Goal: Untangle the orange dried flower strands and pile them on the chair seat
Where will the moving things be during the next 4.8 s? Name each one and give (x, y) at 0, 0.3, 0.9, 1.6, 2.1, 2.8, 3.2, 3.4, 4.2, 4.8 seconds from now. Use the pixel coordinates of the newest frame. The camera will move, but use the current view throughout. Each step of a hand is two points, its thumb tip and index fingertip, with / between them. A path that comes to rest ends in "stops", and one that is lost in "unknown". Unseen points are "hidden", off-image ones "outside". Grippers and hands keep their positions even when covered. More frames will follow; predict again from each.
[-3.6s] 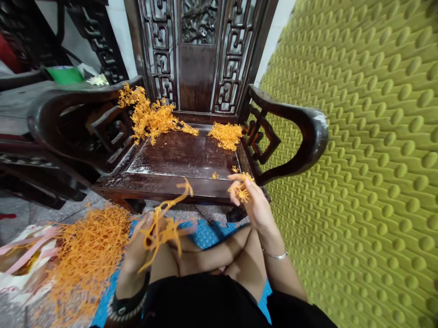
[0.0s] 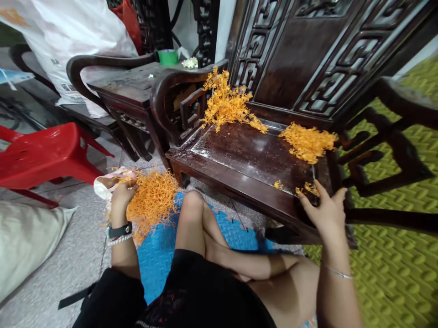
handful of orange dried flower strands: (127, 180) (123, 168) (229, 210) (188, 198) (239, 220) (129, 200) (205, 206) (211, 215) (204, 196) (193, 200)
left hand: (138, 184)/(136, 184) (124, 171)/(139, 180) (218, 210)/(208, 237) (181, 200)/(170, 227) (227, 213)/(212, 232) (109, 188)/(126, 218) (202, 193)/(218, 188) (198, 190)/(213, 182) (196, 190)/(202, 211) (181, 184)/(179, 205)
right hand: (300, 194)/(314, 182) (286, 199)/(280, 193) (239, 227)/(243, 246) (408, 301)/(367, 304) (236, 234)/(231, 217) (275, 269)/(279, 295) (249, 246)/(255, 253) (283, 221)/(284, 211) (237, 220)/(234, 221) (235, 217)/(224, 211)

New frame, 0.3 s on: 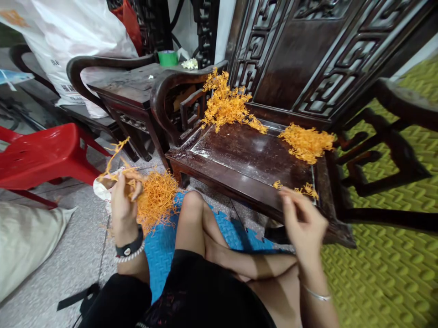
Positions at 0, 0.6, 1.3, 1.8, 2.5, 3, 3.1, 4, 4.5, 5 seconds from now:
handful of orange dried flower strands: (123, 169) (230, 210) (189, 198) (239, 220) (129, 200) (205, 206) (212, 215) (204, 196) (194, 201) (191, 212)
left hand: (125, 171)/(140, 181) (219, 210)/(209, 237) (182, 200)/(170, 227) (227, 213)/(212, 232) (109, 188)/(127, 218) (202, 193)/(218, 188) (198, 190)/(213, 182) (196, 190)/(203, 211) (181, 184)/(179, 205) (174, 191)/(180, 217)
right hand: (286, 199)/(280, 193) (240, 227)/(244, 246) (407, 300)/(367, 303) (236, 234)/(232, 217) (275, 269)/(280, 295) (250, 245)/(256, 253) (283, 221)/(284, 211) (237, 220)/(234, 220) (235, 217)/(225, 211) (215, 229)/(218, 252)

